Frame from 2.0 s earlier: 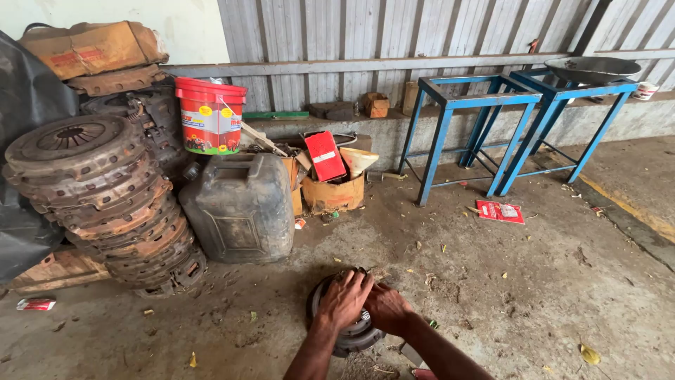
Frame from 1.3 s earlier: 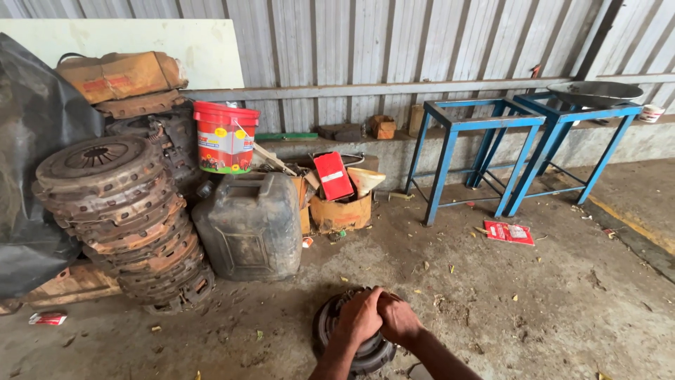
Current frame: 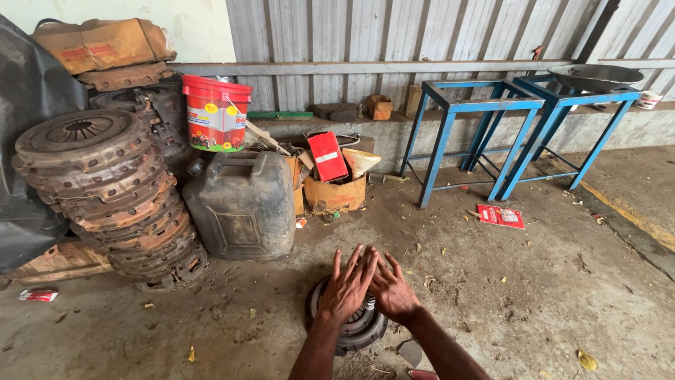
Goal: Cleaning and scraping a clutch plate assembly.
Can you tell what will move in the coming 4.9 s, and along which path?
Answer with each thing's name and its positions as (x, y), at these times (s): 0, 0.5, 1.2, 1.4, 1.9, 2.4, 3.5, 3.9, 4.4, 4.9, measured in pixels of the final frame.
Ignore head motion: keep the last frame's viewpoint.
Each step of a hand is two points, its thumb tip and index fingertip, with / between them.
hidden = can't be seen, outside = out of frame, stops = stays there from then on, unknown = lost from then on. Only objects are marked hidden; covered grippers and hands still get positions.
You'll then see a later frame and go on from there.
black-and-white striped rag: (370, 302) (372, 297) (397, 282) (412, 277) (448, 273) (425, 232) (366, 259) (387, 307) (380, 304) (384, 299)
blue-grey rag: hidden hidden hidden (326, 271) (293, 267) hidden hidden hidden hidden hidden
left hand: (359, 276)/(373, 252) (351, 274)/(366, 246) (346, 274)/(344, 236) (300, 256)/(276, 238) (263, 265)/(244, 258) (341, 267)/(340, 232) (343, 269)/(343, 234) (346, 274)/(353, 273) (346, 270)/(347, 275) (355, 261)/(344, 231)
right hand: (372, 288)/(357, 270) (391, 280)/(367, 255) (422, 267)/(409, 251) (437, 264)/(429, 247) (472, 269)/(475, 254) (415, 265)/(400, 236) (378, 272)/(363, 262) (387, 269)/(386, 274) (391, 273)/(386, 280) (395, 270)/(384, 233)

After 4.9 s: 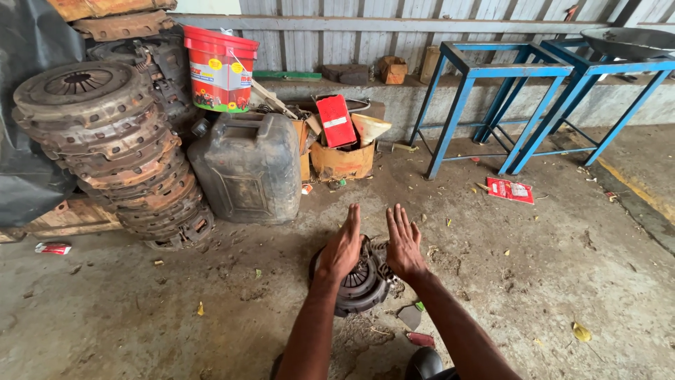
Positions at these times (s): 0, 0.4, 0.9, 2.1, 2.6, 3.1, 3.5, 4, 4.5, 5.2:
black-and-white striped rag: (388, 274) (382, 268) (392, 267) (409, 242) (355, 228) (354, 218) (371, 239) (376, 268) (365, 270) (349, 305)
blue-grey rag: hidden hidden (367, 318) (357, 263) (357, 246) (352, 239) (351, 251) (303, 328) stops
brown leopard-print rag: (366, 249) (366, 249) (366, 249) (366, 249) (389, 210) (415, 229) (407, 219) stops
left hand: (361, 235)/(351, 205) (356, 240)/(362, 226) (383, 256)/(386, 255) (355, 240)/(362, 235) (349, 233)/(347, 225) (352, 224)/(353, 217) (368, 242)/(364, 238) (301, 315)/(291, 307) (328, 287)/(332, 282) (332, 282)/(334, 277)
right hand: (401, 247)/(392, 208) (391, 246)/(382, 249) (402, 242)/(391, 232) (412, 224)/(410, 216) (380, 220)/(379, 217) (447, 200)/(462, 194) (379, 224)/(374, 221) (383, 259)/(381, 250) (373, 282)/(362, 264) (347, 330)/(331, 324)

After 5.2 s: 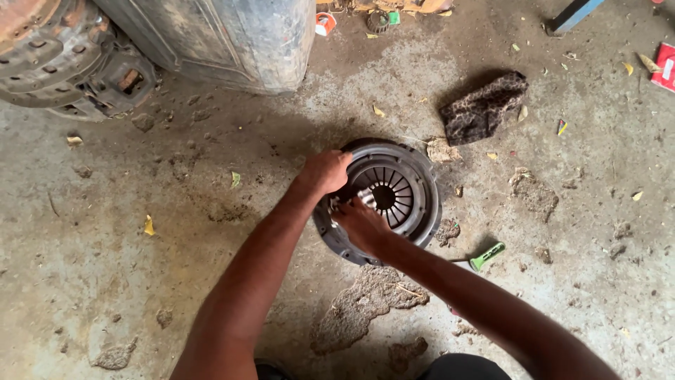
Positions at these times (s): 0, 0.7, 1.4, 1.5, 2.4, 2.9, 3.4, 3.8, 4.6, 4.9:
black-and-white striped rag: (356, 201) (368, 173) (354, 222) (387, 239) (414, 163) (420, 149) (382, 148) (399, 144) (427, 173) (379, 140)
left hand: (340, 170)/(343, 162) (341, 164)/(342, 151) (337, 170)/(343, 155) (337, 171)/(341, 158) (344, 172)/(354, 157) (340, 171)/(344, 159) (344, 173)/(345, 157) (344, 170)/(342, 150) (343, 173)/(342, 149) (346, 170)/(341, 157)
right hand: (349, 227)/(331, 218) (362, 160)/(369, 145) (353, 255)/(347, 246) (382, 252)/(379, 247) (413, 198)/(403, 181) (432, 146)/(429, 137) (400, 183)/(388, 169) (404, 147)/(397, 139) (412, 155)/(414, 152) (376, 172)/(362, 156)

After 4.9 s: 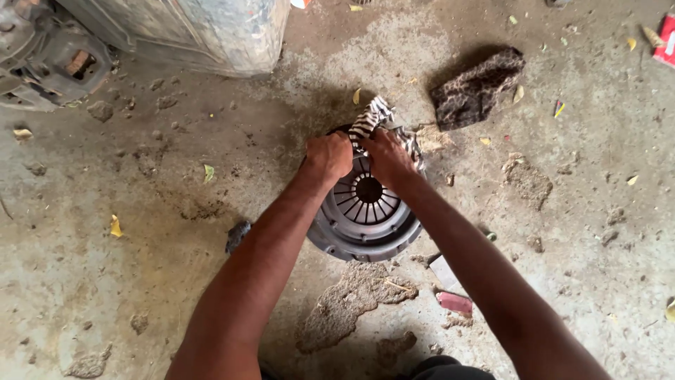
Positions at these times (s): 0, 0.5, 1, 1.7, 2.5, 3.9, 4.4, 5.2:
black-and-white striped rag: (374, 121) (423, 181) (420, 164) (420, 211) (330, 192) (363, 183) (352, 194) (335, 211)
left hand: (341, 155)/(336, 141) (340, 156)/(335, 136) (342, 160)/(344, 143) (342, 161)/(346, 152) (333, 151)/(334, 143) (329, 153)/(327, 144) (328, 149)/(328, 145) (335, 149)/(337, 137)
right hand: (372, 156)/(357, 139) (418, 210)/(416, 203) (415, 188)/(409, 178) (403, 202)/(404, 198) (328, 201)/(323, 183) (363, 153)/(359, 150) (349, 163)/(345, 167) (345, 260)/(344, 252)

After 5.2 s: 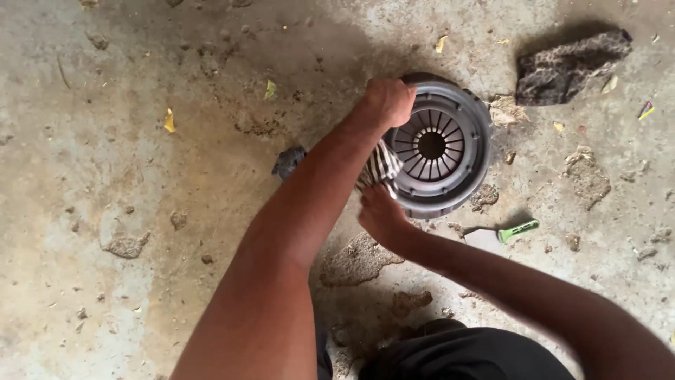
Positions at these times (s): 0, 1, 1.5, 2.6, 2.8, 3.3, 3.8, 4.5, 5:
black-and-white striped rag: (381, 169) (438, 188) (435, 187) (472, 172) (465, 183) (462, 180) (439, 213) (491, 124) (485, 71)
left hand: (401, 104)/(404, 93) (392, 109)/(396, 99) (400, 114)/(405, 108) (407, 130)/(417, 123) (405, 132)/(411, 130) (411, 129)/(412, 132) (411, 128)/(413, 131) (394, 118)/(397, 107) (386, 102)/(380, 68)
right hand: (378, 221)/(378, 213) (427, 218)/(415, 215) (401, 202)/(392, 199) (452, 176)/(443, 184) (482, 159)/(476, 152) (448, 190)/(442, 178) (452, 198)/(442, 198) (511, 122)/(507, 111) (475, 88)/(474, 72)

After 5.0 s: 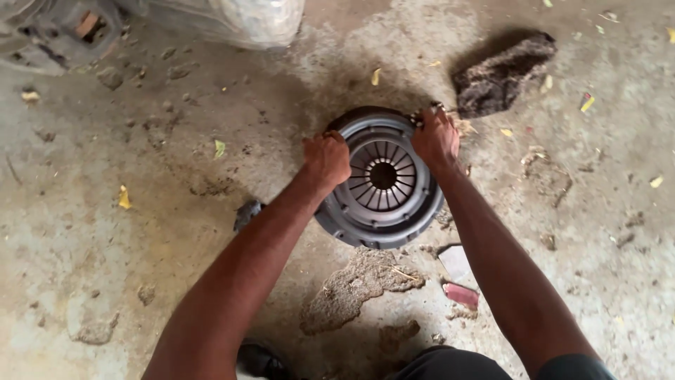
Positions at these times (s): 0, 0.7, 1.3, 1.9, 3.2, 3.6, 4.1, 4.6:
black-and-white striped rag: (427, 114) (357, 90) (345, 89) (356, 128) (406, 169) (384, 180) (499, 183) (459, 160)
left hand: (341, 161)/(331, 131) (348, 165)/(341, 128) (345, 155)/(335, 128) (331, 152)/(327, 146) (346, 156)/(339, 137) (348, 153)/(340, 133) (367, 170)/(371, 161) (373, 167)/(373, 166)
right hand: (422, 130)/(418, 116) (377, 107)/(379, 99) (359, 136)/(349, 111) (377, 167)/(353, 153) (365, 170)/(368, 150) (367, 210)/(358, 199) (513, 166)/(521, 159) (471, 250)/(456, 230)

